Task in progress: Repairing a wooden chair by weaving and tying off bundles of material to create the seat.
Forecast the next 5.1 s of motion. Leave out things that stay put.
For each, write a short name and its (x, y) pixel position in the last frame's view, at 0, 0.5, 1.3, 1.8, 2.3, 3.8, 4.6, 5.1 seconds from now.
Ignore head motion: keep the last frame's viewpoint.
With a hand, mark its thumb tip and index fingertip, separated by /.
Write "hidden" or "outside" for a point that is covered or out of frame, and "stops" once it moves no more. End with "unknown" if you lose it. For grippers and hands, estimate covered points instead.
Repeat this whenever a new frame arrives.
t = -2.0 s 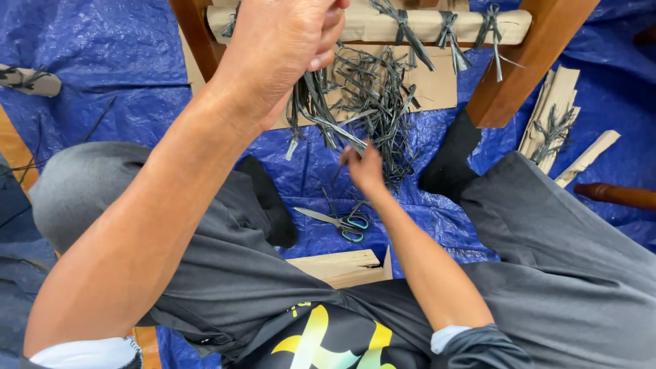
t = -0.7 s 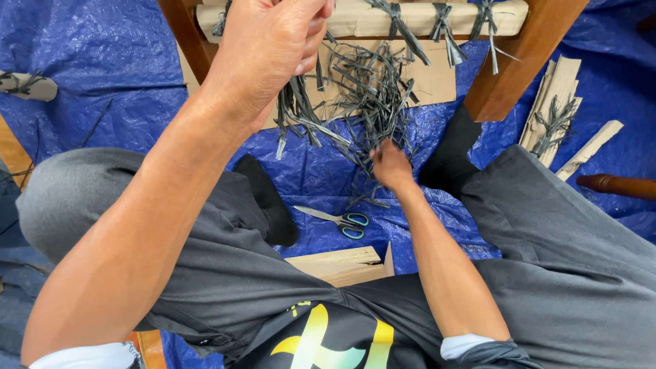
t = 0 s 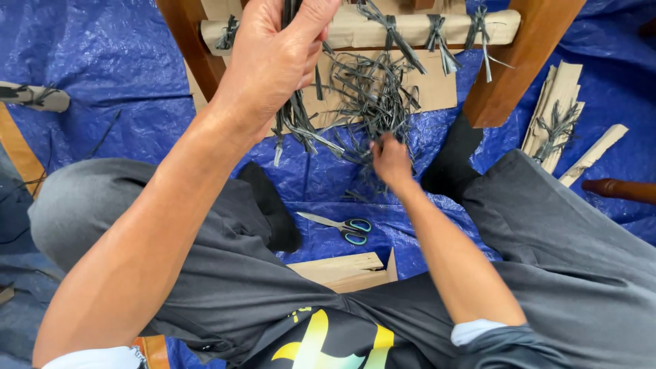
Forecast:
bundle of gray raffia strips: (293, 67) (330, 26) (345, 24) (316, 22) (365, 29) (339, 22) (358, 54) (264, 24)
tangled pile of gray raffia scraps: (377, 111) (364, 130) stops
single gray raffia strip: hidden (428, 73) (396, 50) outside outside hidden hidden hidden
left hand: outside/(314, 44) outside/(356, 56) (396, 27)/(386, 46) outside/(376, 11) (390, 14)/(417, 50) outside/(364, 46) (405, 29)/(416, 57) outside
right hand: (372, 143)/(381, 140) (424, 86)/(428, 123) (393, 66)/(376, 105) (445, 5)/(420, 36) outside (404, 140)/(382, 133) (398, 98)/(392, 84) (397, 102)/(385, 116)

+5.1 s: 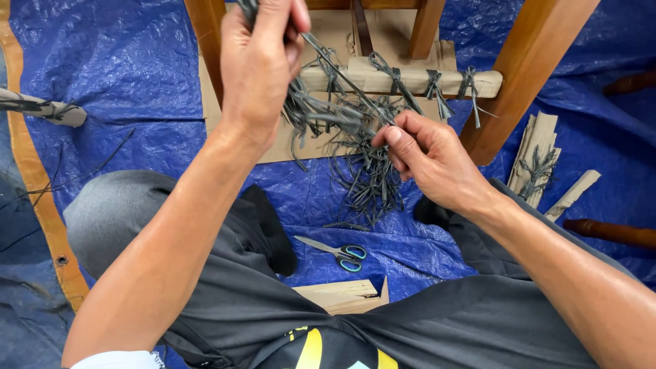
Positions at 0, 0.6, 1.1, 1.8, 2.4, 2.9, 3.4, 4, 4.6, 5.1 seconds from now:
bundle of gray raffia strips: (282, 67) (242, 56) (234, 50) (279, 39) (384, 84) (344, 61) (328, 54) (330, 52) (308, 62) (350, 71)
single gray raffia strip: hidden hidden hidden hidden hidden hidden hidden hidden (508, 20) (394, 52)
left hand: outside/(304, 37) outside/(207, 9) outside/(245, 25) (299, 12)/(303, 65) (399, 114)/(399, 119) (359, 76)/(338, 90) (359, 45)/(350, 64) (358, 57)/(348, 81) (337, 27)/(336, 61) (388, 69)/(384, 97)
right hand: (389, 133)/(378, 144) (374, 172)/(383, 182) (292, 187)/(288, 173) (361, 172)/(342, 157) (461, 23)/(448, 41) (428, 132)/(416, 132) (400, 160)/(400, 159) (386, 168)/(384, 162) (505, 38)/(506, 39) (372, 108)/(366, 113)

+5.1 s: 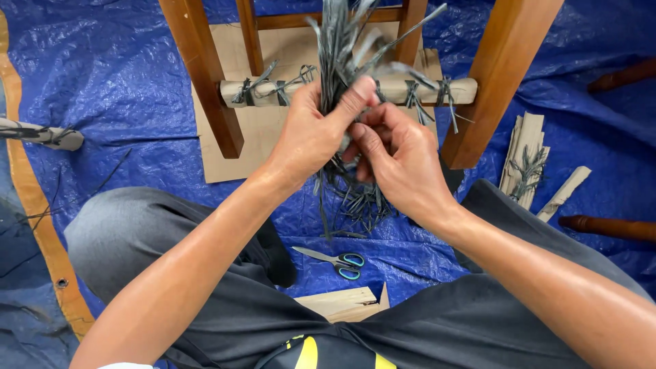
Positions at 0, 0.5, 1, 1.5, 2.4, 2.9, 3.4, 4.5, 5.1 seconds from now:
bundle of gray raffia strips: (333, 92) (271, 85) (271, 78) (333, 88) (298, 83) (257, 83) (269, 75) (276, 66) (245, 76)
tangled pile of gray raffia scraps: (363, 195) (363, 195) (363, 195) (363, 195) (363, 195) (351, 161) (347, 178) (328, 169) (328, 169)
left hand: (369, 89)/(369, 114) (255, 18)/(281, 70) (281, 44)/(294, 90) (354, 88)/(348, 98) (324, 89)/(313, 129) (284, 86)/(275, 131) (294, 84)/(285, 127) (291, 72)/(301, 94) (279, 63)/(276, 94)
right hand: (357, 125)/(352, 130) (351, 197)/(355, 192) (370, 185)/(376, 184) (374, 165)/(354, 155) (362, 150)/(357, 159) (351, 153)/(360, 139) (350, 116)/(358, 109) (306, 126)/(307, 86) (306, 175)/(306, 172)

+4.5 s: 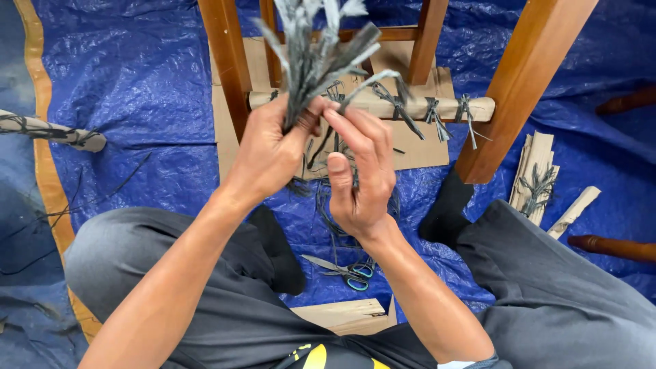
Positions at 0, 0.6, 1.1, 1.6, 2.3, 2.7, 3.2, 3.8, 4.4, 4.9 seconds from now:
bundle of gray raffia strips: (304, 92) (274, 101) (272, 101) (286, 101) (323, 119) (295, 100) (291, 108) (296, 103) (331, 123) (306, 113)
left hand: (318, 100)/(326, 118) (307, 90)/(300, 117) (296, 84)/(300, 119) (312, 94)/(313, 126) (342, 121)/(352, 123) (322, 101)/(314, 125) (316, 100)/(306, 137) (321, 104)/(313, 132) (349, 136)/(350, 164) (336, 131)/(322, 132)
right hand: (331, 153)/(335, 115) (321, 193)/(321, 189) (355, 198)/(352, 187) (340, 179)/(339, 175) (358, 172)/(359, 125) (338, 179)/(341, 169) (344, 203)/(347, 190) (340, 174)/(338, 164) (435, 140)/(391, 97) (337, 182)/(339, 177)

